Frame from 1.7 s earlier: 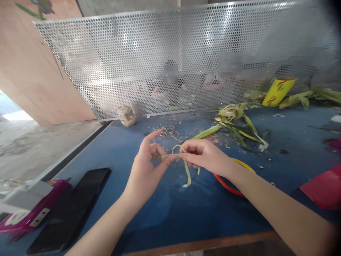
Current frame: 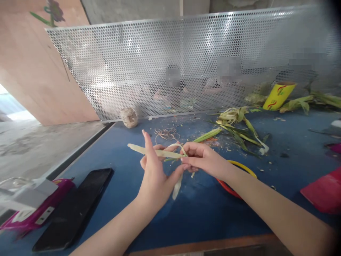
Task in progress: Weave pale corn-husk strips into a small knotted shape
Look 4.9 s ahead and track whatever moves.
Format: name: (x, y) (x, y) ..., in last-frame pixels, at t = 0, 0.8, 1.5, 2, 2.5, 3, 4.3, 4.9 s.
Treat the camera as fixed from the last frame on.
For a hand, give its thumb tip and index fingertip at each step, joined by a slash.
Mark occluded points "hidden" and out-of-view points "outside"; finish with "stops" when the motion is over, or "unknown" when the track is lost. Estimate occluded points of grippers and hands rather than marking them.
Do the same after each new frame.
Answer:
knotted pale corn-husk strips: (181, 156) (180, 156) (178, 158) (175, 155) (175, 153) (182, 156) (183, 153) (184, 153)
left hand: (183, 164)/(149, 131) (179, 156)/(155, 135) (183, 161)/(161, 133) (179, 155)/(155, 131) (179, 157)/(151, 129) (182, 161)/(152, 131) (183, 161)/(145, 129) (184, 166)/(156, 133)
right hand: (179, 160)/(182, 161) (180, 157)/(178, 159) (181, 151)/(176, 151) (180, 164)/(188, 168) (183, 165)/(184, 165) (179, 160)/(169, 149) (176, 162)/(182, 155) (177, 155)/(180, 156)

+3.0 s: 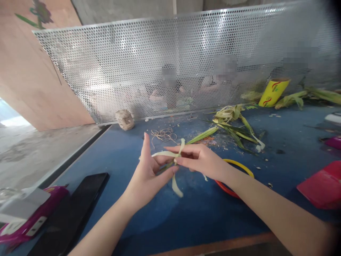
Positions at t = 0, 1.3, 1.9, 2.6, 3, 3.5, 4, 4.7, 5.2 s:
knotted pale corn-husk strips: (176, 158) (178, 154) (179, 154) (177, 160) (174, 158) (171, 160) (172, 161) (171, 164) (174, 161)
left hand: (176, 164)/(146, 134) (177, 163)/(138, 132) (179, 168)/(150, 135) (181, 169)/(143, 133) (176, 163)/(145, 133) (175, 158)/(161, 138) (170, 155)/(159, 135) (175, 160)/(160, 132) (171, 156)/(153, 131)
right hand: (174, 162)/(164, 151) (171, 165)/(177, 157) (172, 157)/(175, 158) (170, 167)/(172, 166) (175, 153)/(171, 157) (174, 156)/(175, 162) (175, 154)/(176, 160) (176, 153)/(179, 160) (170, 170)/(170, 159)

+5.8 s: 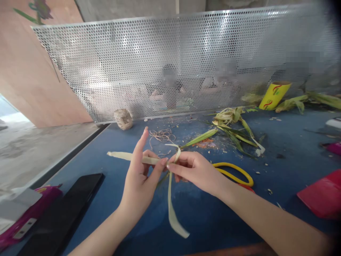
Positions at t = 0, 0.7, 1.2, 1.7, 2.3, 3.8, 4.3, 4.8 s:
knotted pale corn-husk strips: (169, 164) (167, 167) (174, 160) (173, 161) (175, 158) (169, 169) (167, 162) (169, 172)
left hand: (165, 159)/(146, 129) (161, 155)/(140, 125) (174, 171)/(147, 131) (171, 170)/(151, 134) (176, 172)/(157, 137) (176, 171)/(162, 141) (171, 166)/(156, 138) (177, 175)/(155, 136)
right hand: (165, 168)/(168, 172) (164, 170)/(171, 172) (172, 151)/(176, 160) (166, 168)/(172, 162) (169, 157)/(175, 160) (172, 156)/(179, 163) (171, 170)/(167, 164) (180, 173)/(187, 170)

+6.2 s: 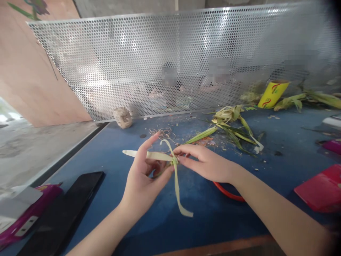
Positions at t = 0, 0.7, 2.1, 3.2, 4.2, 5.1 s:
knotted pale corn-husk strips: (174, 160) (173, 162) (173, 153) (171, 157) (177, 159) (175, 160)
left hand: (175, 165)/(159, 135) (174, 167)/(149, 132) (170, 161)/(144, 129) (170, 159)/(157, 134) (167, 164)/(168, 141) (167, 167)/(162, 140)
right hand: (176, 160)/(172, 166) (172, 170)/(182, 172) (176, 157)/(181, 163) (177, 160)/(177, 163) (175, 166)/(181, 165) (174, 154)/(179, 160)

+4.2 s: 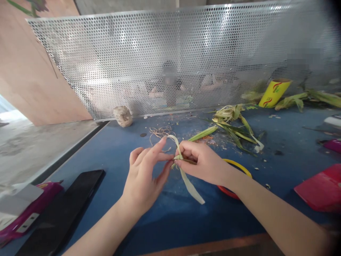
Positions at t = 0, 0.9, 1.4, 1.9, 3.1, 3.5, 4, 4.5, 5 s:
knotted pale corn-husk strips: (177, 158) (175, 158) (178, 155) (179, 157) (165, 159) (165, 159) (161, 154) (166, 153) (166, 156)
left hand: (167, 163)/(168, 139) (167, 166)/(163, 139) (173, 168)/(159, 134) (177, 169)/(161, 137) (172, 161)/(139, 129) (171, 160)/(147, 130) (168, 152)/(155, 136) (169, 156)/(159, 134) (170, 160)/(156, 133)
right hand: (175, 164)/(181, 164) (174, 152)/(179, 159) (171, 160)/(177, 157) (174, 150)/(177, 157) (174, 157)/(172, 160) (173, 152)/(177, 157) (172, 174)/(160, 178) (174, 167)/(169, 173) (175, 158)/(169, 155)

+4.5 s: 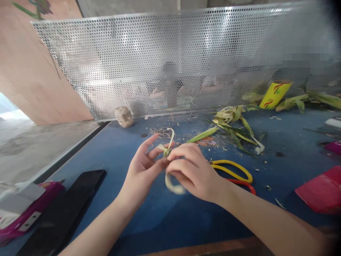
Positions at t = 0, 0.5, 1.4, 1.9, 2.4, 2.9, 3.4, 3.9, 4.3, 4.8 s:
knotted pale corn-husk strips: (167, 153) (167, 157) (166, 155) (164, 155) (167, 156) (166, 157) (168, 158) (165, 164) (170, 171) (171, 174)
left hand: (170, 156)/(159, 134) (170, 160)/(157, 133) (170, 159)/(158, 135) (170, 159)/(156, 134) (170, 159)/(155, 133) (171, 159)/(158, 136) (172, 161)/(161, 137) (169, 164)/(164, 138) (175, 178)/(163, 135) (177, 182)/(160, 134)
right hand: (175, 168)/(169, 173) (176, 159)/(169, 156) (174, 163)/(169, 157) (175, 164)/(168, 156) (176, 161)/(175, 157) (172, 168)/(171, 164) (171, 159)/(177, 159) (173, 174)/(175, 162) (169, 176)/(170, 158) (170, 180)/(172, 176)

